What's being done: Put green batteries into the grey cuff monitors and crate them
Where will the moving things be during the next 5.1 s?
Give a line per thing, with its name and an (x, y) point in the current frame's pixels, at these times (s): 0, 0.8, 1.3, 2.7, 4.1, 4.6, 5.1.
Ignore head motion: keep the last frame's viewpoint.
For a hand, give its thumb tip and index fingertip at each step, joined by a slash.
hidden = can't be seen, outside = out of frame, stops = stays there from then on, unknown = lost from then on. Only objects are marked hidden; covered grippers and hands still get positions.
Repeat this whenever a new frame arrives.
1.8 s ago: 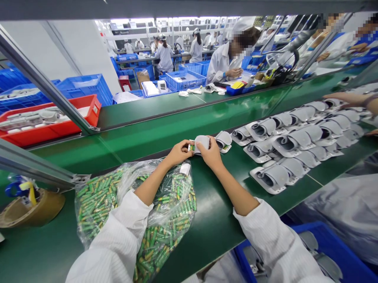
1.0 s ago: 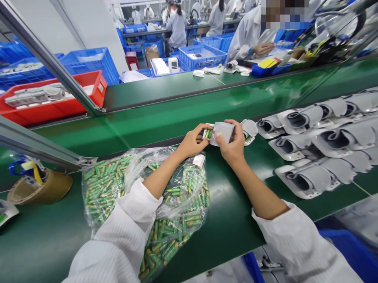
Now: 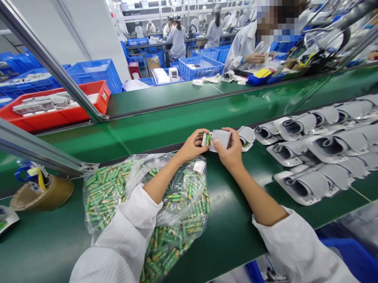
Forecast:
grey cuff monitor: (217, 140) (212, 138) (213, 132) outside hidden hidden hidden
left hand: (210, 149)/(209, 134) (204, 140)/(199, 133) (209, 147)/(200, 133) (299, 282)/(303, 280) (199, 177)/(197, 173) unknown
right hand: (213, 140)/(221, 130) (205, 145)/(218, 126) (212, 143)/(220, 126) outside outside outside outside/(318, 280)

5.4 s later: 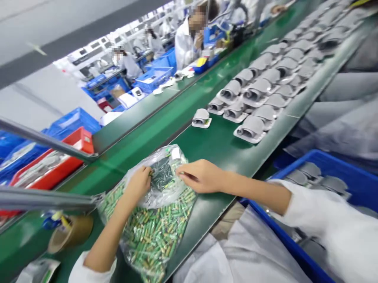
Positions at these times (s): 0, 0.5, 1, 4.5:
left hand: (146, 176)/(152, 174) (146, 175)/(146, 177) (157, 153)/(161, 149) (148, 181)/(149, 170)
right hand: (180, 176)/(175, 178) (157, 172)/(158, 174) (155, 144)/(155, 152) (287, 206)/(296, 220)

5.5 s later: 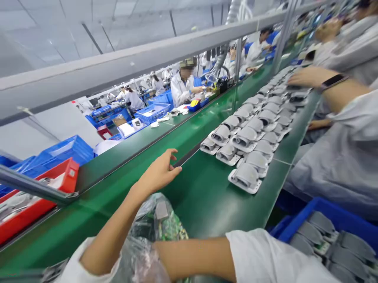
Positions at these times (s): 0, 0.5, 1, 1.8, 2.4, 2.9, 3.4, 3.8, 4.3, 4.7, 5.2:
grey cuff monitor: (221, 134) (221, 130) (195, 140) (149, 187) (150, 187) (146, 186) (144, 189) (146, 187) (149, 185) stops
green battery: hidden hidden hidden (167, 184) (165, 189) (161, 188) (155, 190) (156, 190) (157, 190) (155, 193) (155, 194)
left hand: (182, 169)/(179, 156) (227, 134)/(212, 130) (199, 144)/(186, 135) (151, 192)/(147, 184) (154, 197)/(149, 185) (154, 190)/(147, 184) (154, 193)/(147, 186) (153, 192)/(146, 185) (153, 193)/(147, 184) stops

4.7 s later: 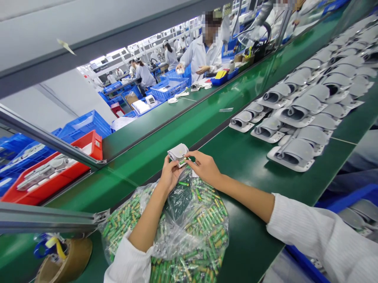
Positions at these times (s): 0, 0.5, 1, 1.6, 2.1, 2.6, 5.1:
grey cuff monitor: (178, 154) (180, 154) (180, 155) (181, 154) (182, 153) (170, 151) hidden
left hand: (179, 161)/(174, 154) (182, 162)/(175, 153) (182, 165)/(175, 154) (184, 162)/(176, 153) (185, 162)/(175, 152) (175, 158)/(159, 150) (184, 166)/(187, 162)
right hand: (187, 160)/(183, 158) (187, 161)/(184, 161) (192, 164)/(182, 162) (187, 163)/(182, 161) (187, 158)/(189, 164) (181, 161)/(180, 165) (282, 228)/(281, 227)

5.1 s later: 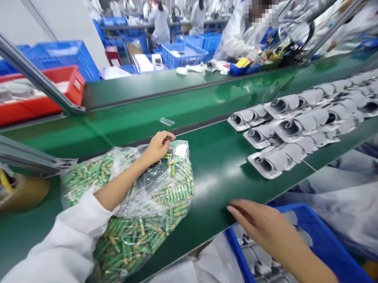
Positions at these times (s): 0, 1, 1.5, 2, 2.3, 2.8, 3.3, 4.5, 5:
grey cuff monitor: (299, 125) (299, 125) (299, 116) (232, 100) (174, 111) (176, 127) stops
green battery: hidden hidden hidden hidden (195, 119) (187, 131) (182, 138) (175, 137) (177, 139)
left hand: (170, 143)/(175, 141) (235, 115)/(237, 112) (292, 126)/(288, 117) (231, 104)/(224, 93) (178, 111)/(166, 106) (180, 130)/(172, 123) (182, 133)/(175, 123) (177, 128)/(171, 121) (180, 130)/(173, 122)

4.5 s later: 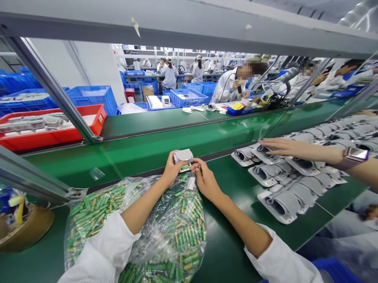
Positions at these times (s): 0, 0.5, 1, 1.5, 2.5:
grey cuff monitor: (184, 158) (185, 160) (187, 158) (191, 161) (192, 161)
left hand: (187, 160)/(180, 152) (190, 162)/(182, 154) (190, 167)/(184, 156) (186, 167)/(187, 156) (190, 169)/(186, 152)
right hand: (197, 169)/(193, 161) (196, 169)/(192, 168) (192, 171)/(187, 164) (192, 170)/(186, 168) (200, 161)/(200, 162)

